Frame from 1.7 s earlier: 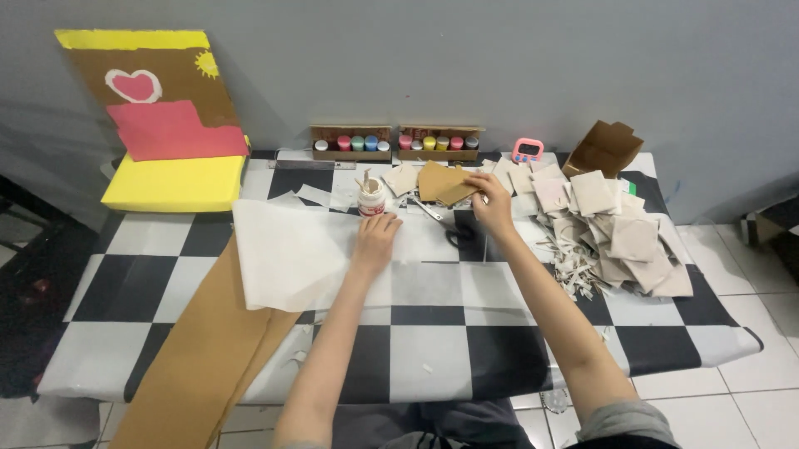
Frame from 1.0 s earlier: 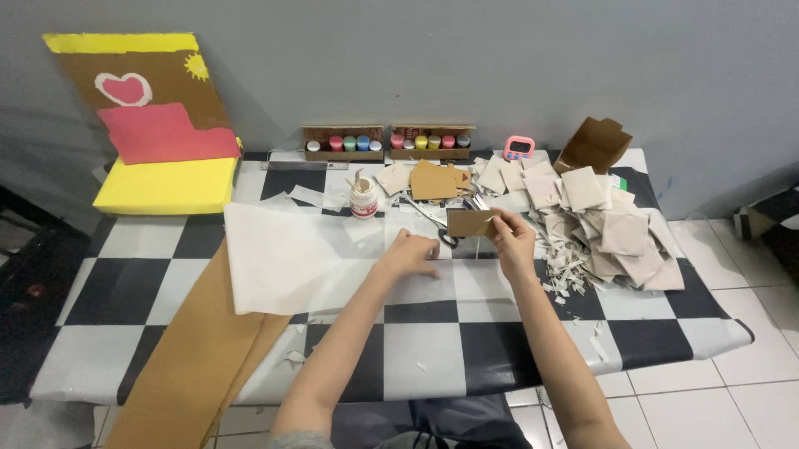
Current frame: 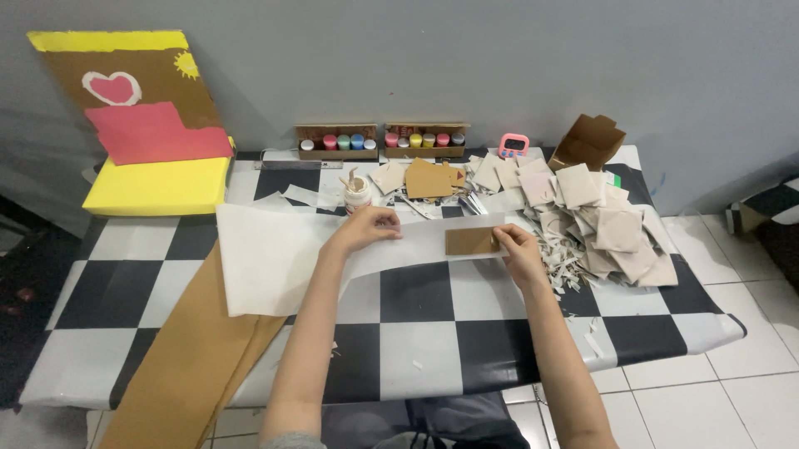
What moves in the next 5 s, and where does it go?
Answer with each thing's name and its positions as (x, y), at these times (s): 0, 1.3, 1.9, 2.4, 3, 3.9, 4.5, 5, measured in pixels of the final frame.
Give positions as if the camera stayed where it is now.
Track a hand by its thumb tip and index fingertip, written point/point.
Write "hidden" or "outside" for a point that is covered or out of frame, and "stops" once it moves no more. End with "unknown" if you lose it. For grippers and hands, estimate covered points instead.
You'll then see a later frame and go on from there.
small brown cardboard rectangle: (472, 241) (460, 239) (463, 236) (463, 237) (463, 235) (452, 219) (447, 219) (444, 214)
black-handled scissors: (434, 221) (434, 221) (434, 221) (434, 221) (434, 221) hidden hidden (462, 240)
left hand: (399, 240)/(399, 229) (447, 238)/(445, 234) (447, 236)/(442, 236) (450, 248)/(440, 249) (450, 246)/(437, 250) (443, 234)/(438, 232) (438, 232)/(434, 232) (435, 229)/(431, 229)
right hand: (492, 231)/(490, 230) (482, 233)/(482, 229) (478, 237)/(482, 231) (481, 229)/(481, 236) (480, 226)/(481, 236) (480, 228)/(474, 223) (451, 230)/(461, 220) (476, 250)/(479, 241)

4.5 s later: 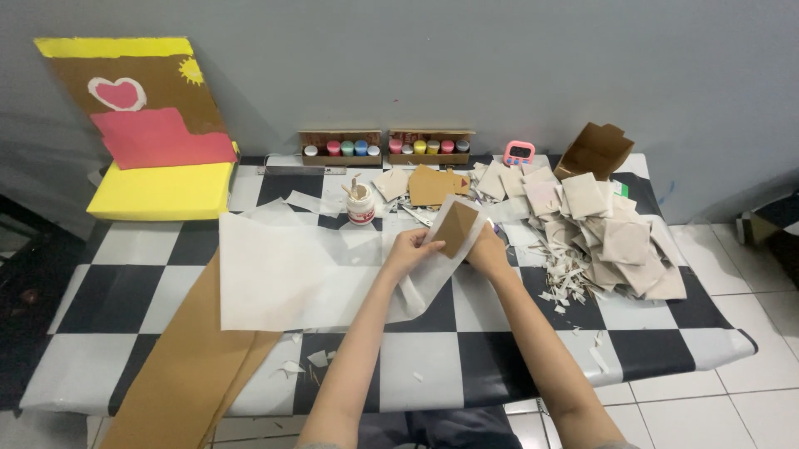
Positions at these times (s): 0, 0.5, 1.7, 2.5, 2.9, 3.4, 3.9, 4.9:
black-handled scissors: hidden (469, 250) (481, 285) (481, 285) (483, 283) (480, 285) (468, 279) (461, 276)
right hand: (458, 241)/(468, 230) (483, 261)/(486, 251) (494, 301)/(504, 307) (491, 298)/(500, 304) (494, 296)/(502, 302) (493, 299)/(498, 303) (477, 294)/(485, 299) (474, 289)/(480, 293)

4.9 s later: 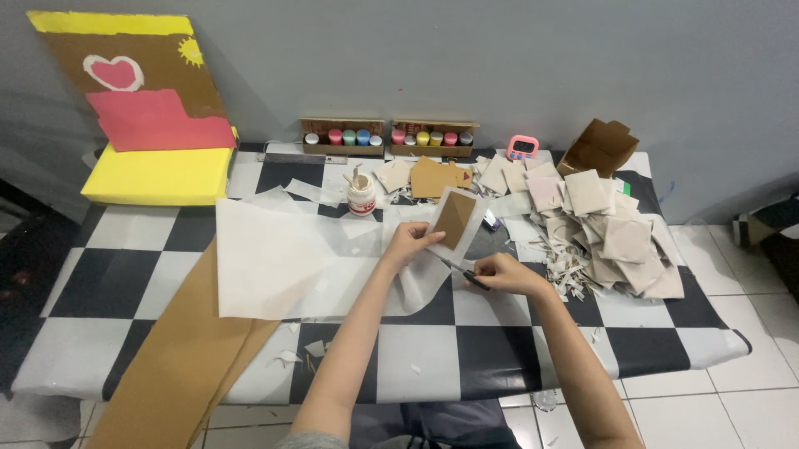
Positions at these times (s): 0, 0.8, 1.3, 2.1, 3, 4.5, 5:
small brown cardboard rectangle: (453, 220) (438, 205) (439, 208) (449, 228) (449, 219) (422, 158) (426, 167)
black-handled scissors: (461, 271) (482, 249) (480, 252) (466, 253) (466, 253) (474, 237) (469, 229)
small translucent white paper piece: hidden (441, 215) (441, 217) (447, 230) (448, 221) (422, 159) (424, 168)
left hand: (447, 235)/(440, 240) (436, 221)/(433, 223) (434, 223)/(431, 218) (436, 225)/(429, 212) (425, 219)/(427, 217) (410, 165)/(406, 161) (415, 173)/(410, 169)
right hand: (474, 284)/(480, 288) (491, 261)/(497, 250) (493, 264)/(495, 256) (462, 231)/(468, 229) (467, 221)/(468, 221) (485, 255)/(479, 233) (456, 242)/(468, 220)

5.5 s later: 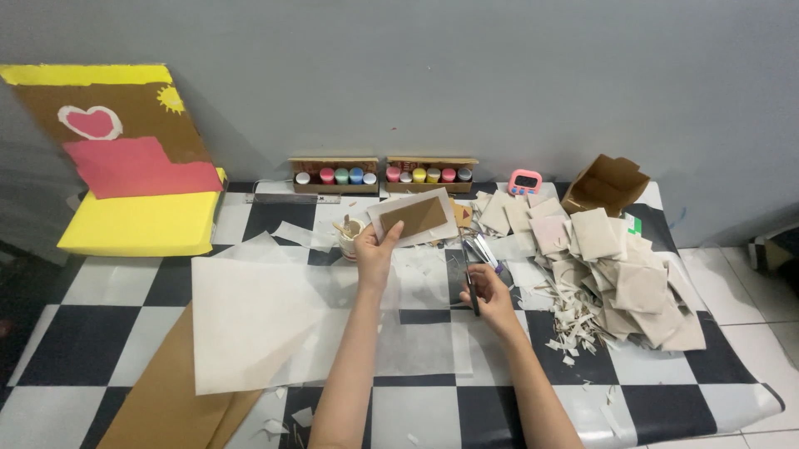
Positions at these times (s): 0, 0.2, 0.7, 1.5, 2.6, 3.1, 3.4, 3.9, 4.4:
small brown cardboard rectangle: (413, 218) (414, 220) (418, 222) (421, 225) (432, 232) (428, 231) (428, 231) (433, 236) (433, 235)
small translucent white paper piece: (413, 220) (413, 221) (417, 222) (420, 224) (429, 231) stops
left hand: (401, 226)/(397, 221) (403, 226)/(398, 220) (405, 229)/(401, 224) (410, 229)/(406, 225) (421, 233)/(417, 228) (416, 231)/(413, 224) (416, 232)/(413, 225) (421, 235)/(420, 229) (420, 237)/(418, 231)

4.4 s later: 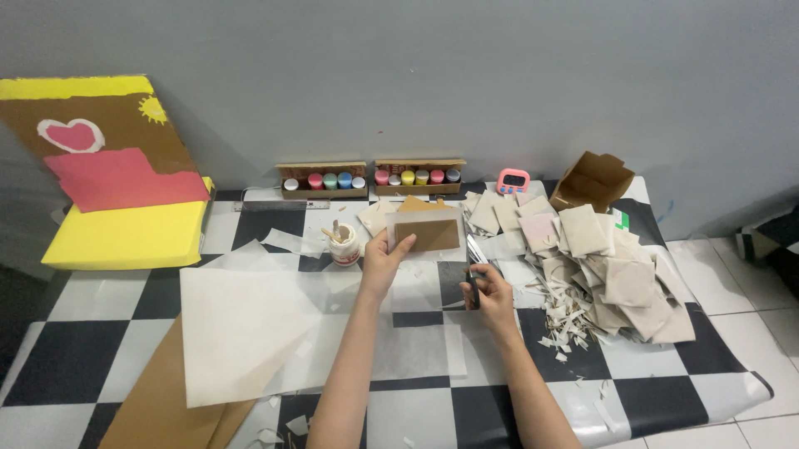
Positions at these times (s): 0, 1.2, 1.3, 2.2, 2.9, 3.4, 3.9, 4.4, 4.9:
small brown cardboard rectangle: (427, 236) (429, 234) (432, 237) (424, 232) (386, 223) stops
black-handled scissors: (471, 273) (485, 261) (485, 259) (478, 259) (467, 270) (443, 288) (439, 283) stops
small translucent white paper piece: (426, 236) (428, 234) (430, 235) (420, 230) (386, 224) (387, 228) stops
left hand: (414, 238)/(412, 232) (417, 236)/(414, 229) (420, 239)/(416, 232) (424, 249)/(408, 226) (401, 229)/(384, 224) (401, 227)/(376, 222) (402, 230)/(379, 226) stops
right hand: (461, 284)/(467, 271) (468, 275)/(478, 261) (466, 276)/(477, 261) (463, 275)/(473, 263) (456, 281)/(463, 267) (434, 299)/(439, 282) (428, 299)/(432, 284) stops

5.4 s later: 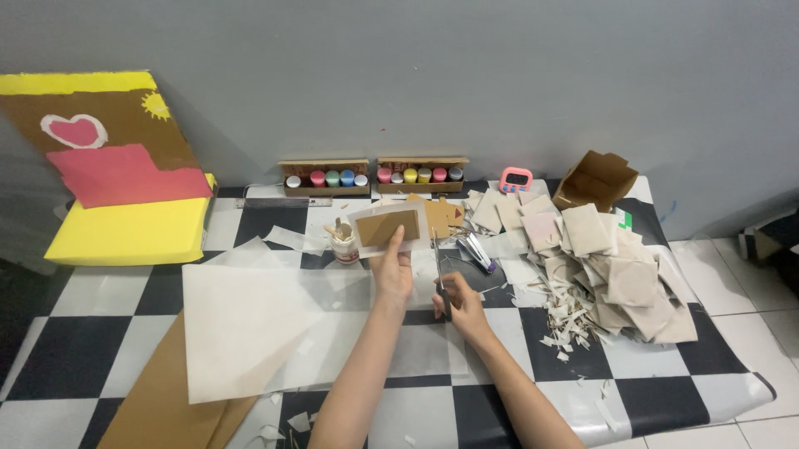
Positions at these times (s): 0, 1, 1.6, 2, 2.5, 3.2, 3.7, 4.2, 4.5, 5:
small brown cardboard rectangle: (387, 227) (405, 233) (405, 234) (407, 229) (424, 254) (438, 269) (439, 273) (436, 250) stops
black-handled scissors: (441, 277) (449, 275) (456, 269) (462, 263) (460, 283) (455, 293) stops
small translucent white paper piece: (390, 229) (407, 235) (406, 235) (407, 230) (422, 255) (438, 270) (439, 274) (435, 248) stops
left hand: (403, 229)/(380, 227) (422, 234)/(399, 230) (420, 236)/(398, 231) (420, 236)/(398, 225) (423, 270)/(418, 249) (436, 282)/(437, 263) (435, 286)/(438, 266) (426, 257)/(417, 249) (422, 253)/(416, 246) (419, 252)/(419, 253)
right hand: (430, 295)/(433, 283) (438, 287)/(440, 276) (445, 284)/(450, 274) (457, 285)/(467, 262) (462, 298)/(461, 269) (471, 274)/(475, 260) (460, 267)/(465, 246) (458, 247)/(460, 251) (456, 253)/(461, 257) (455, 252)/(460, 259)

